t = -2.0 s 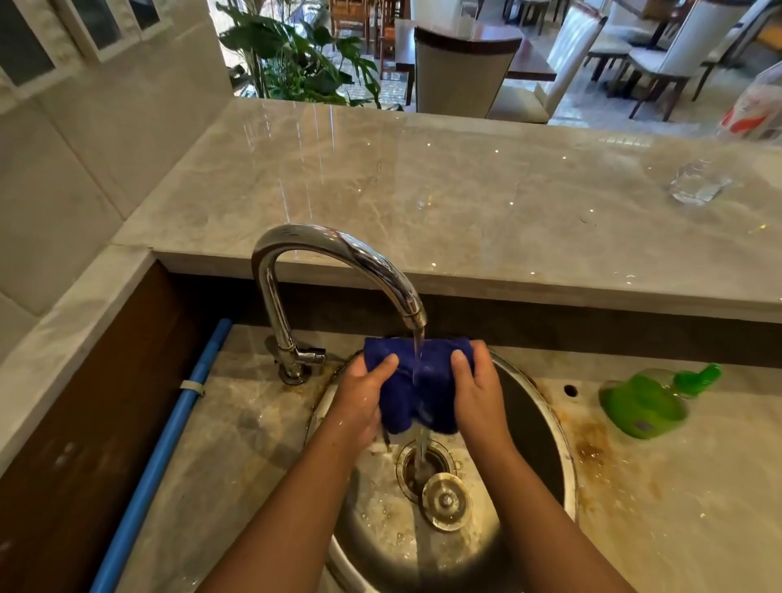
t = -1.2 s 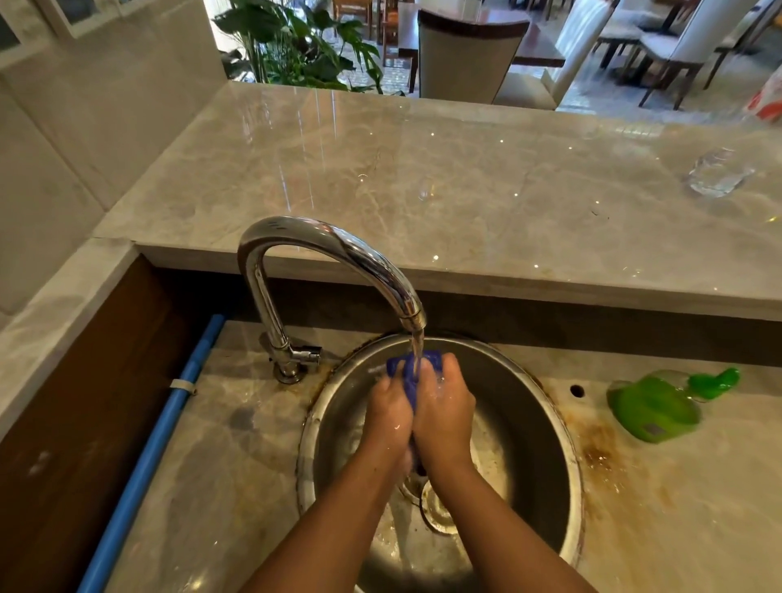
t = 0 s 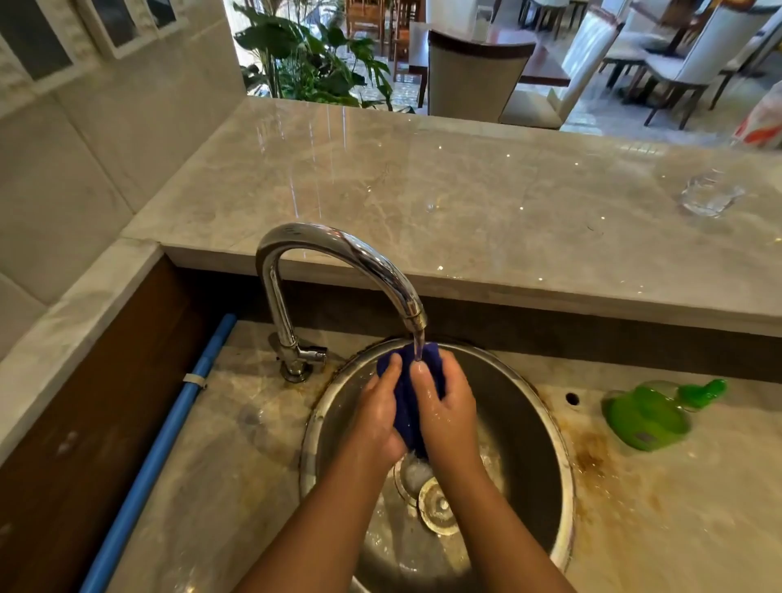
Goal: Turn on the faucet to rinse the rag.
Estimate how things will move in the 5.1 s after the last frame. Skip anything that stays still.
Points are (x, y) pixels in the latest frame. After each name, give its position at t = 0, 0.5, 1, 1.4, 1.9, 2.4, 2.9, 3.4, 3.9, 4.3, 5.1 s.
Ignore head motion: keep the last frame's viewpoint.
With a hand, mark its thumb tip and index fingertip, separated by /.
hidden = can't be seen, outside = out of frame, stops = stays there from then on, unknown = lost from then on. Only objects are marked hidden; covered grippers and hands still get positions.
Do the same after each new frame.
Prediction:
blue rag: (408, 397) (419, 403) (418, 406) (419, 397) (414, 401) (427, 396) (409, 385) (405, 383) (394, 384) (413, 393) (416, 390)
left hand: (401, 360)/(415, 362) (406, 364)/(426, 370) (406, 367)/(425, 382) (393, 353)/(394, 348) (400, 364)/(431, 384) (406, 368)/(411, 359) (411, 376)/(433, 378) (405, 370)/(434, 378) (390, 364)/(421, 369) (394, 368)/(414, 373) (378, 357)/(390, 363)
right hand: (414, 360)/(409, 352) (416, 362)/(411, 374) (413, 376)/(399, 384) (443, 362)/(443, 359) (427, 349)/(423, 343) (464, 346)/(461, 348) (418, 363)/(420, 370) (409, 368)/(413, 377) (402, 366)/(399, 373) (436, 344)/(438, 353) (437, 347)/(433, 355)

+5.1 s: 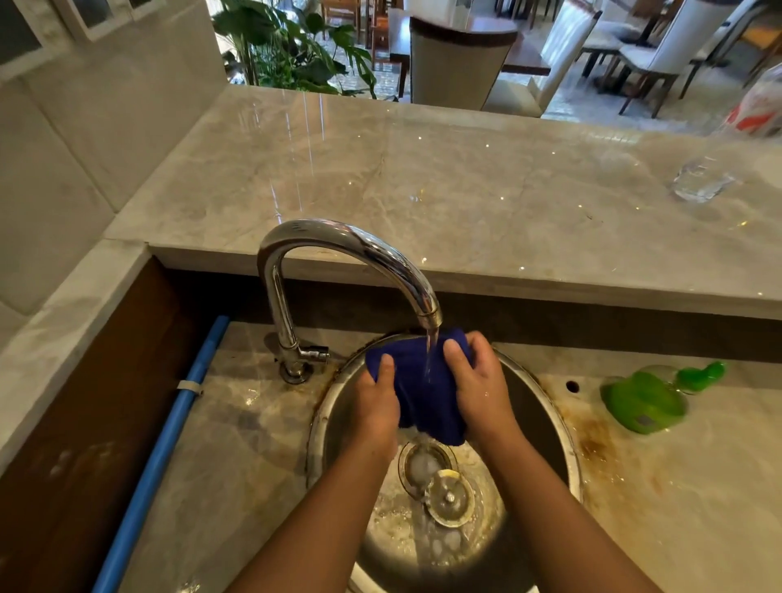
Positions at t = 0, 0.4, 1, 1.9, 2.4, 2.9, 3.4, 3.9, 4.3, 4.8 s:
blue rag: (424, 386) (430, 400) (427, 411) (438, 393) (426, 394) (419, 388) (422, 390) (424, 390) (430, 401) (424, 390)
left hand: (384, 354)/(394, 359) (414, 362)/(416, 357) (420, 386)/(416, 354) (414, 367)/(412, 366) (416, 359)/(424, 347) (408, 364)/(408, 352) (416, 360)/(430, 363) (415, 370)/(433, 373) (423, 355)/(420, 336) (383, 358)/(389, 358)
right hand: (446, 342)/(441, 350) (465, 355)/(454, 356) (447, 376)/(430, 379) (470, 348)/(460, 341) (441, 381)/(418, 379) (428, 364)/(433, 344) (414, 354)/(418, 355) (420, 364)/(420, 377) (435, 365)/(416, 377) (453, 349)/(440, 350)

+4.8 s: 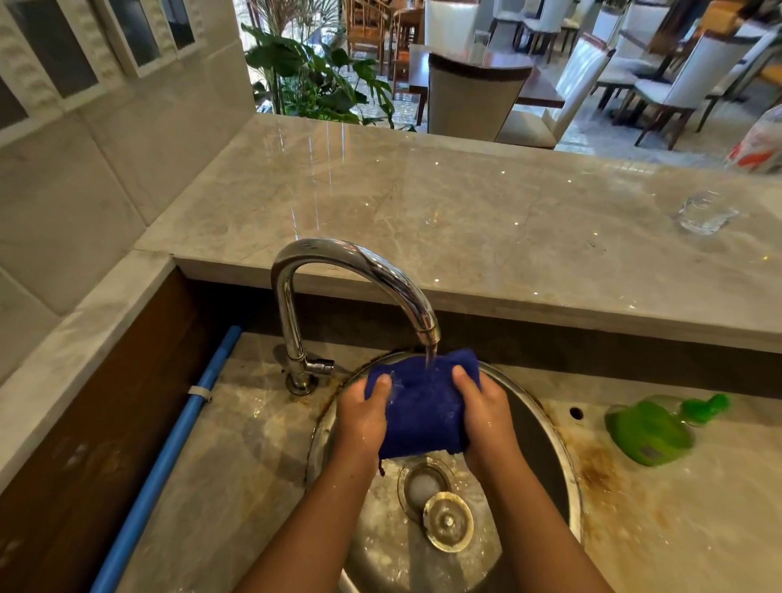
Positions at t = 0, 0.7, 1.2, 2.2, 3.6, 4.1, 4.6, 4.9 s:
blue rag: (424, 407) (410, 414) (420, 407) (410, 425) (420, 428) (414, 416) (396, 387) (413, 420)
left hand: (385, 373)/(391, 374) (407, 392)/(411, 384) (403, 380)/(409, 373) (389, 375)/(394, 372) (409, 405)/(431, 412) (405, 393)/(438, 396) (399, 383)/(431, 384) (395, 395)/(416, 401)
right hand: (453, 368)/(441, 368) (459, 418)/(448, 393) (457, 374)/(444, 383) (438, 394)/(432, 387) (431, 367)/(434, 370) (428, 368)/(432, 371) (395, 377)/(398, 378) (435, 367)/(432, 377)

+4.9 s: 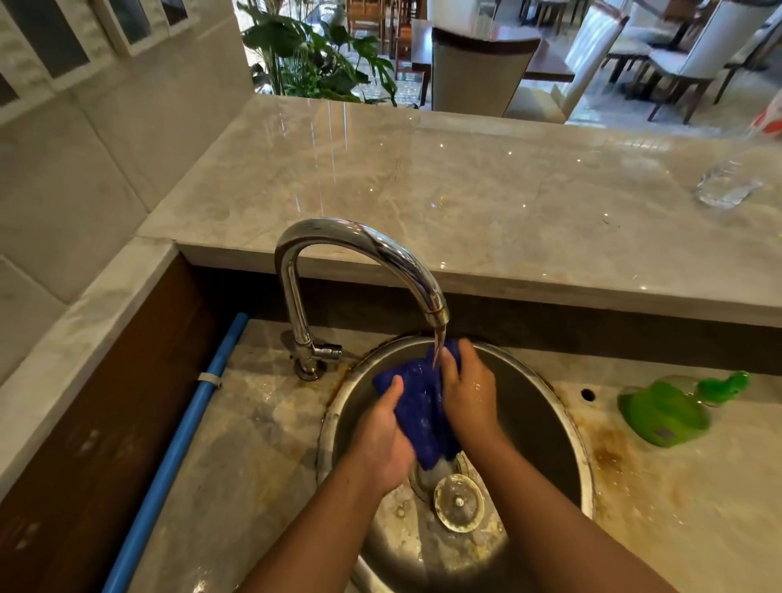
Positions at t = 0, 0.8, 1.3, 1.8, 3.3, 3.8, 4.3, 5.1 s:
blue rag: (423, 403) (406, 390) (426, 396) (436, 400) (403, 368) (398, 375) (422, 391) (399, 358)
left hand: (404, 379)/(425, 384) (399, 370)/(429, 375) (404, 363)/(430, 367) (415, 375)/(433, 376) (404, 361)/(447, 363) (392, 361)/(428, 362) (404, 355)/(435, 358) (399, 356)/(440, 359)
right hand: (444, 350)/(441, 360) (412, 374)/(408, 379) (455, 343)/(450, 352) (457, 339)/(455, 342) (404, 362)/(403, 359) (406, 362)/(402, 365) (442, 342)/(433, 355) (404, 341)/(407, 346)

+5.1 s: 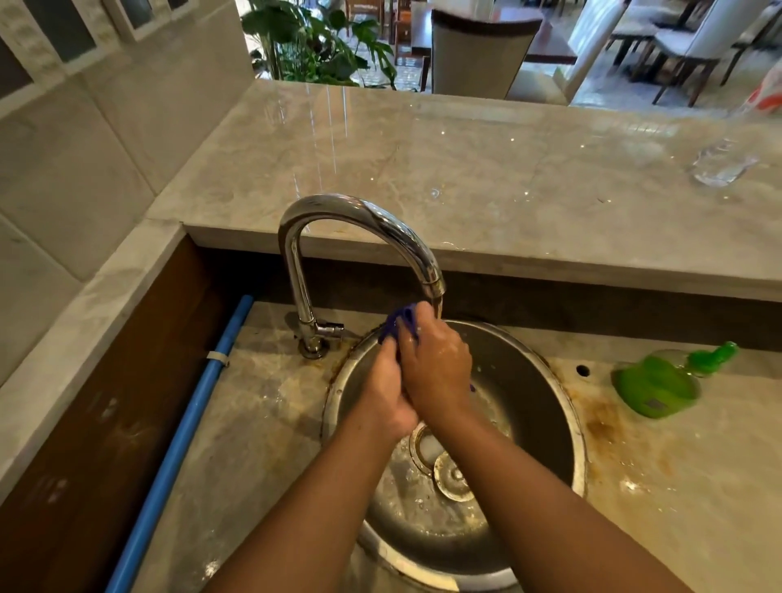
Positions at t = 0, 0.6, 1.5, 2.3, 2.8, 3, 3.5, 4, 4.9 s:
blue rag: (398, 333) (404, 347) (424, 360) (398, 336) (402, 346) (396, 329) (398, 346) (425, 364) (411, 374)
left hand: (399, 331)/(438, 333) (402, 327)/(437, 330) (409, 334)/(436, 336) (394, 330)/(432, 333) (392, 328)/(425, 329) (393, 332)/(430, 332) (387, 328)/(409, 327) (378, 337)/(407, 343) (435, 351)/(441, 351)
right hand: (403, 316)/(406, 321) (409, 314)/(411, 320) (451, 304)/(449, 319) (399, 333)/(401, 338) (418, 326)/(410, 330) (397, 320)/(401, 313) (409, 320)/(405, 329) (451, 307)/(447, 312) (440, 318)/(418, 331)

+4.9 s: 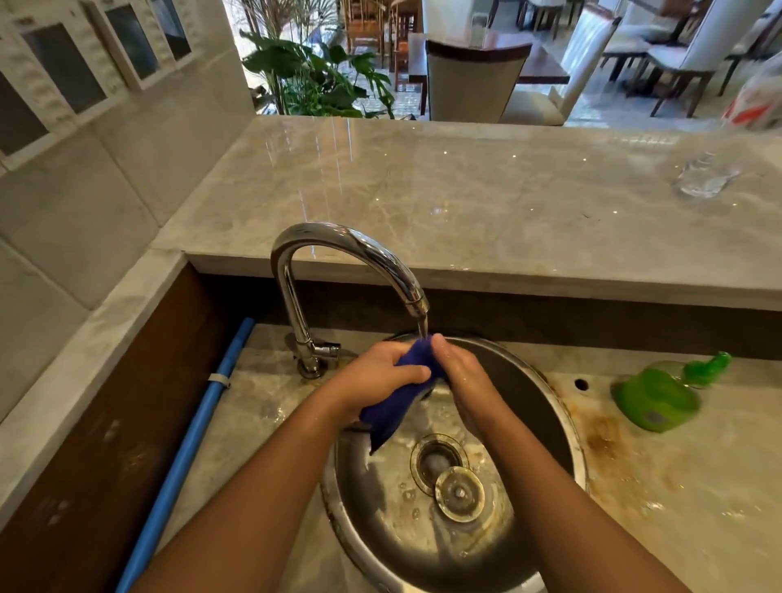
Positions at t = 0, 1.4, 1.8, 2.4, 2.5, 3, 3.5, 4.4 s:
blue rag: (403, 391) (408, 388) (415, 381) (420, 393) (419, 393) (411, 368) (397, 361) (424, 393)
left hand: (426, 369)/(432, 368) (397, 328)/(410, 336) (382, 349)/(378, 342) (393, 371)/(395, 364) (384, 362)/(390, 355) (405, 353)/(425, 353) (390, 346)/(416, 352) (420, 363)/(421, 344)
right hand: (430, 336)/(410, 349) (425, 368)/(398, 372) (446, 340)/(438, 349) (450, 341)/(440, 343) (449, 340)/(438, 341) (417, 342)/(411, 353) (405, 353)/(396, 347) (439, 345)/(428, 354)

